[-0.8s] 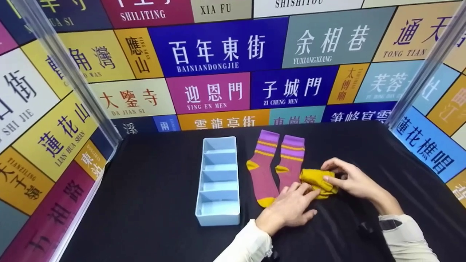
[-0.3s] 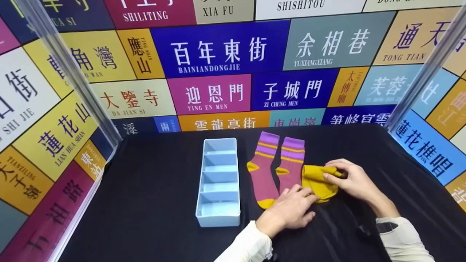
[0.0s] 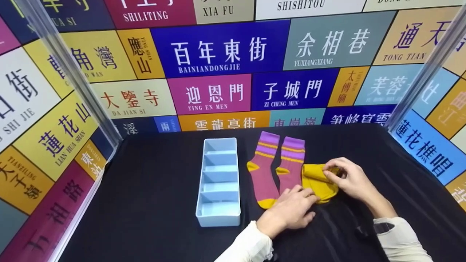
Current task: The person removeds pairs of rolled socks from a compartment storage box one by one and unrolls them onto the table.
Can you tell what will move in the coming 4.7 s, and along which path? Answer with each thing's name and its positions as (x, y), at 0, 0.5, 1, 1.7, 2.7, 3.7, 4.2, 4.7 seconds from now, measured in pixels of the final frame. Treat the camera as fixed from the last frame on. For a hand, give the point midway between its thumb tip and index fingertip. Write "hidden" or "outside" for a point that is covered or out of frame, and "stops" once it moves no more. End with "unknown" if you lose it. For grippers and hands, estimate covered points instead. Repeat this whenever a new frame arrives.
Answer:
right hand: (328, 168) (327, 166) (328, 167) (329, 157) (328, 151) (335, 148) (334, 151) (334, 146)

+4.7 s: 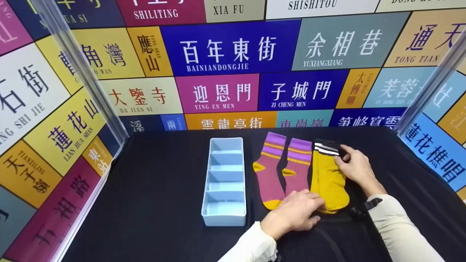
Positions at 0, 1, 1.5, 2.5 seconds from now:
yellow sock with black-and-white striped cuff: (330, 179) (342, 178) (350, 177) (356, 173)
right hand: (342, 148) (355, 157) (362, 158) (343, 197)

